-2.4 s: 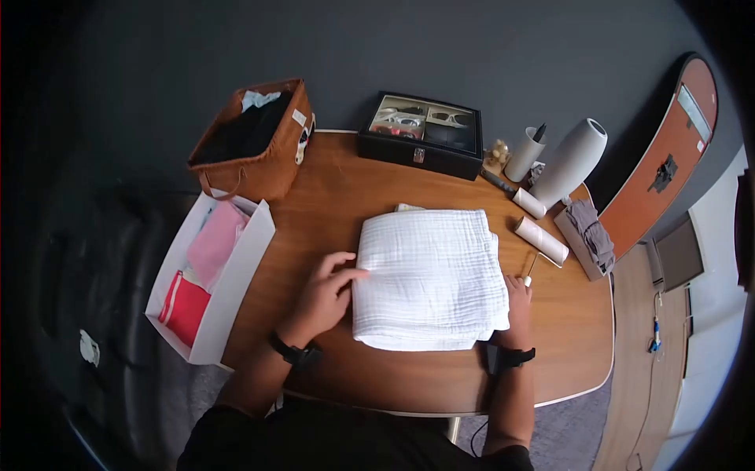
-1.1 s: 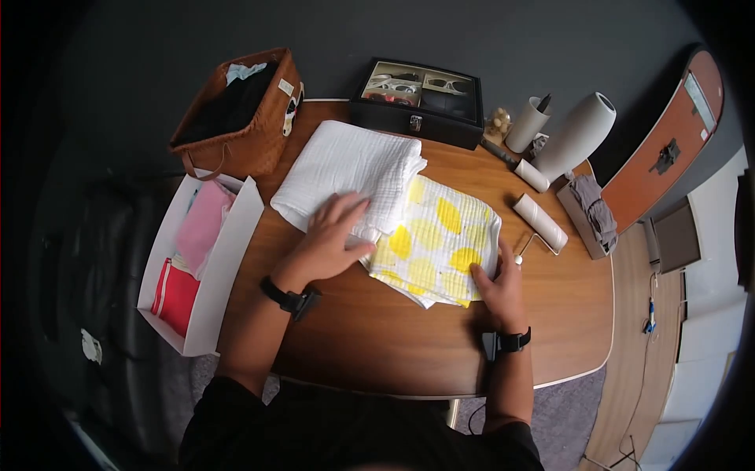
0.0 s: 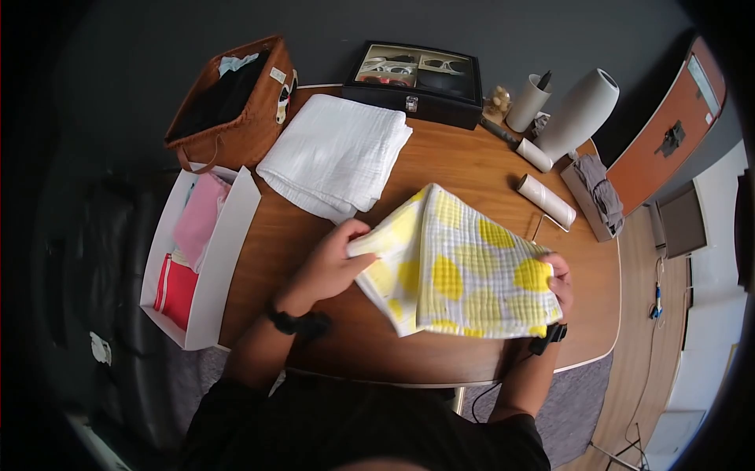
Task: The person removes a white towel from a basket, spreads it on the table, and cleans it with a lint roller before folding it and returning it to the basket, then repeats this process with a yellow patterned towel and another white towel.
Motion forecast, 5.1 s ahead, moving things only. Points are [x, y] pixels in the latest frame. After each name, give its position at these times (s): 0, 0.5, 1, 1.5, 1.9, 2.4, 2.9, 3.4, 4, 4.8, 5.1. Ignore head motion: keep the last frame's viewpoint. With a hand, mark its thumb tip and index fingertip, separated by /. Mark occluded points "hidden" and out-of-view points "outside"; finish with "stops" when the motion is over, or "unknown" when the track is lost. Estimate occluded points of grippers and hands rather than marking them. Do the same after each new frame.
folded white towel: [336, 155] [336, 155] [336, 155] [336, 155] [336, 155] [336, 155] [336, 155] [341, 132] [322, 103] [244, 121] [244, 121]
yellow lemon-patterned towel: [454, 266] [381, 250] [383, 253] [393, 279] [367, 294] [348, 248] [376, 247] [383, 268] stops
left hand: [375, 258]/[370, 235] [293, 254]/[283, 231] [304, 256]/[301, 233] [338, 337]/[335, 285] [284, 328]/[284, 321] [279, 108]/[280, 84] [326, 213]/[321, 184] [305, 148]/[271, 137] [292, 100]/[277, 86] [357, 229]/[349, 193] [367, 247]/[355, 207]
right hand: [551, 284]/[541, 260] [507, 255]/[506, 228] [461, 273]/[453, 248] [470, 302]/[467, 291] [477, 336]/[477, 320] [518, 121]/[521, 88] [411, 304]/[422, 259] [420, 329]/[437, 290] [421, 308]/[439, 279] [424, 301]/[438, 266] [461, 279]/[474, 256]

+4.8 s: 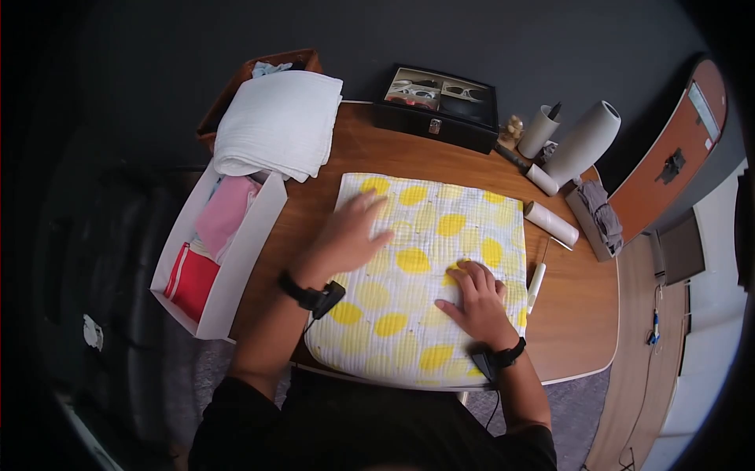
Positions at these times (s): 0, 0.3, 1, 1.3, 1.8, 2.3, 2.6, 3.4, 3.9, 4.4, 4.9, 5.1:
large lint roller with white handle: [550, 231] [550, 231] [551, 189] [466, 195] [461, 229] [463, 183] [458, 242] [483, 238] [475, 235] [462, 231] [504, 240] [489, 237]
left hand: [384, 233]/[378, 200] [389, 252]/[381, 214] [385, 239]/[374, 203] [388, 214]/[376, 182] [339, 208]/[341, 201] [323, 204]/[330, 195] [323, 206]/[329, 194] [335, 203]/[336, 196] [344, 209]/[345, 202] [348, 220]/[350, 204] stops
right hand: [440, 304]/[454, 272] [475, 285]/[487, 264] [535, 246]/[546, 226] [469, 257]/[476, 229] [480, 279]/[483, 277] [469, 224]/[476, 226] [479, 256]/[488, 262] [554, 249]/[545, 255] [545, 233]/[544, 232] [529, 226]/[520, 237] [565, 242]/[556, 239] [553, 237]/[543, 237]

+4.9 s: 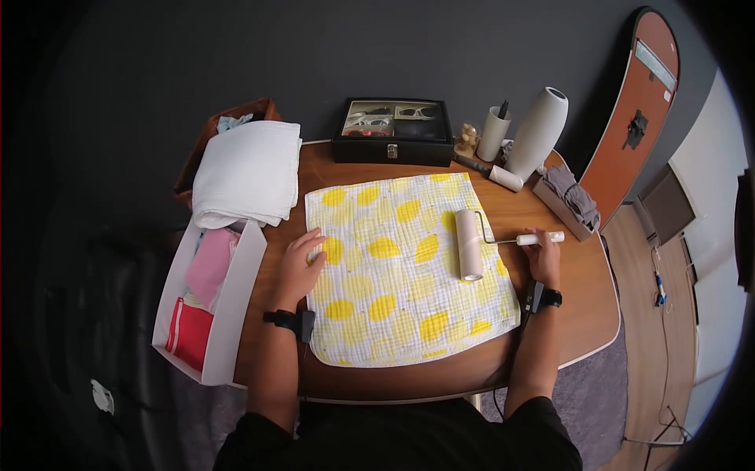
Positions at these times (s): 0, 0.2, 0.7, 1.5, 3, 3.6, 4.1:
large lint roller with white handle: [480, 244] [464, 244] [470, 245] [405, 276] [479, 268] [410, 283] [386, 291]
right hand: [539, 231]/[530, 231] [525, 229]/[516, 232] [534, 230]/[527, 229] [468, 251]/[462, 253] [540, 234]/[536, 237] [476, 256]/[465, 254] [452, 271]/[450, 283]

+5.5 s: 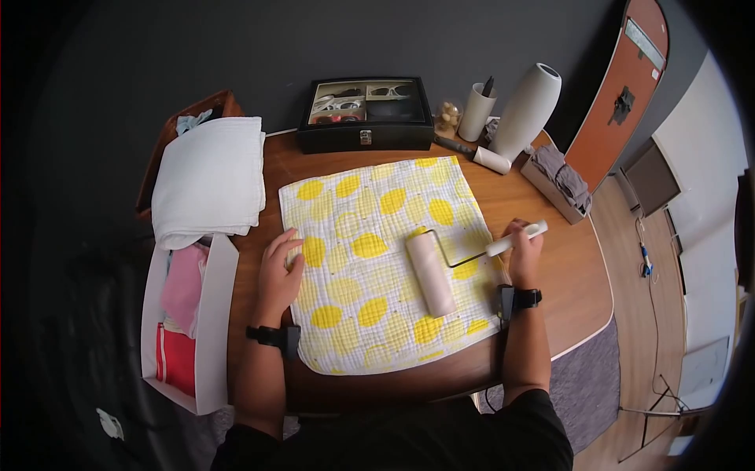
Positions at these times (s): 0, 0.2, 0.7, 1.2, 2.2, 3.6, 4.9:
large lint roller with white handle: [444, 268] [438, 270] [385, 284] [419, 265] [261, 258] [280, 287] [298, 218]
left hand: [300, 257]/[300, 244] [300, 257]/[301, 244] [298, 257]/[295, 245] [283, 247]/[282, 243] [237, 241]/[243, 235] [284, 269]/[286, 271] [299, 300]/[284, 284]
right hand: [510, 226]/[508, 231] [504, 227]/[503, 233] [461, 237]/[454, 243] [494, 212]/[485, 220] [272, 310]/[290, 311] [298, 343]/[316, 346] [304, 265]/[323, 261]

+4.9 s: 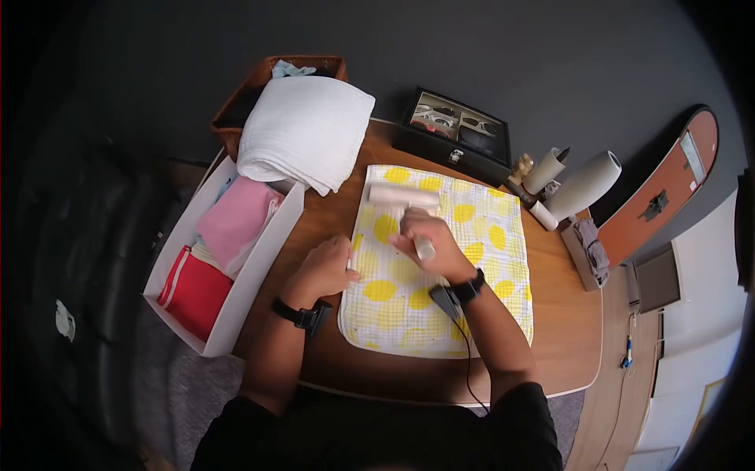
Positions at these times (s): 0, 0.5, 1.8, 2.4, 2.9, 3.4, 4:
yellow lemon-patterned towel: [438, 261] [436, 284] [442, 282] stops
large lint roller with white handle: [406, 201] [397, 207] [439, 204] [449, 217] [475, 243] [487, 201] [488, 205]
left hand: [355, 276]/[347, 256] [361, 251]/[348, 238] [390, 245]/[386, 213] [387, 236]/[385, 209] [388, 228]/[386, 202] stops
right hand: [392, 244]/[415, 246] [399, 276]/[409, 271] [431, 271]/[433, 264] [448, 285]/[452, 280] [475, 311]/[479, 307] [468, 256]/[473, 253] [466, 268]/[473, 258]

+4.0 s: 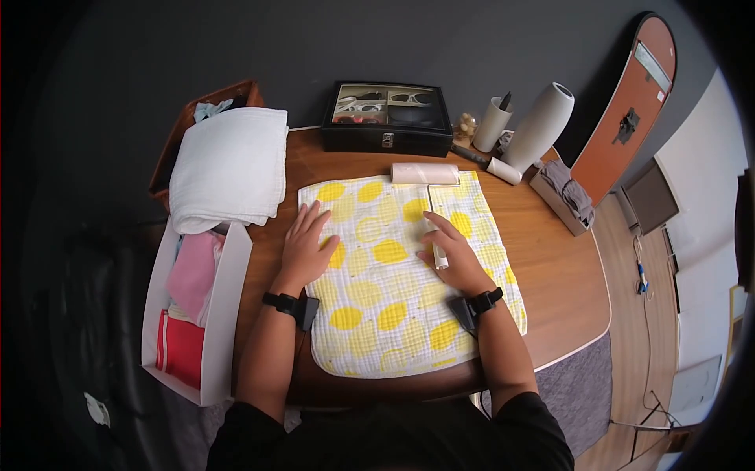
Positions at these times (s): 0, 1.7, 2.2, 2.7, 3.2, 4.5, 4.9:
large lint roller with white handle: [427, 183] [430, 186] [447, 211] [454, 206] [449, 234] [454, 296] [412, 284]
right hand: [423, 256]/[427, 244] [424, 252]/[428, 241] [472, 242]/[477, 246] [451, 247]/[459, 251] [433, 280]/[453, 284] [535, 293]/[531, 303] [473, 292]/[485, 302]

